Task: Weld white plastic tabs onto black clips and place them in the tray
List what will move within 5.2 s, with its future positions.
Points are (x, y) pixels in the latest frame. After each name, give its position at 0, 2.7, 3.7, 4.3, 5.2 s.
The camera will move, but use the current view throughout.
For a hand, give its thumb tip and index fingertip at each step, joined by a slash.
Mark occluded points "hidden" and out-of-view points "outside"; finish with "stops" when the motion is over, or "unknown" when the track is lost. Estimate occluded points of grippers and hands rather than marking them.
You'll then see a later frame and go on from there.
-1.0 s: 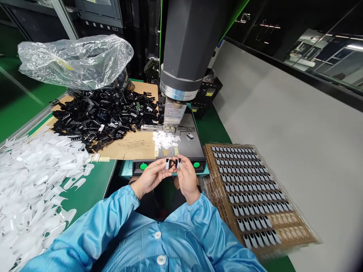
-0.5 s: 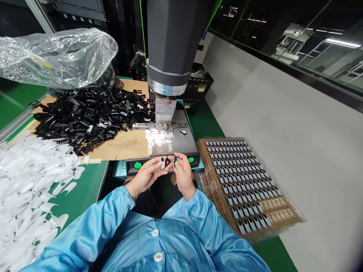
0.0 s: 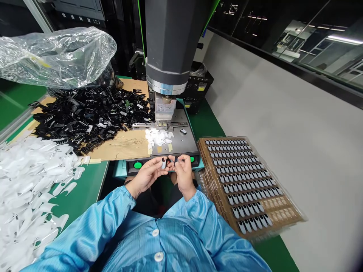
black clip with white tab: (164, 162) (259, 183) hidden hidden hidden
small white plastic tab: hidden hidden (168, 139) (164, 125) hidden
right hand: (176, 160)/(179, 160) (254, 182)/(255, 176) (173, 140)/(172, 142) (168, 126)/(165, 123) (169, 134)/(168, 130)

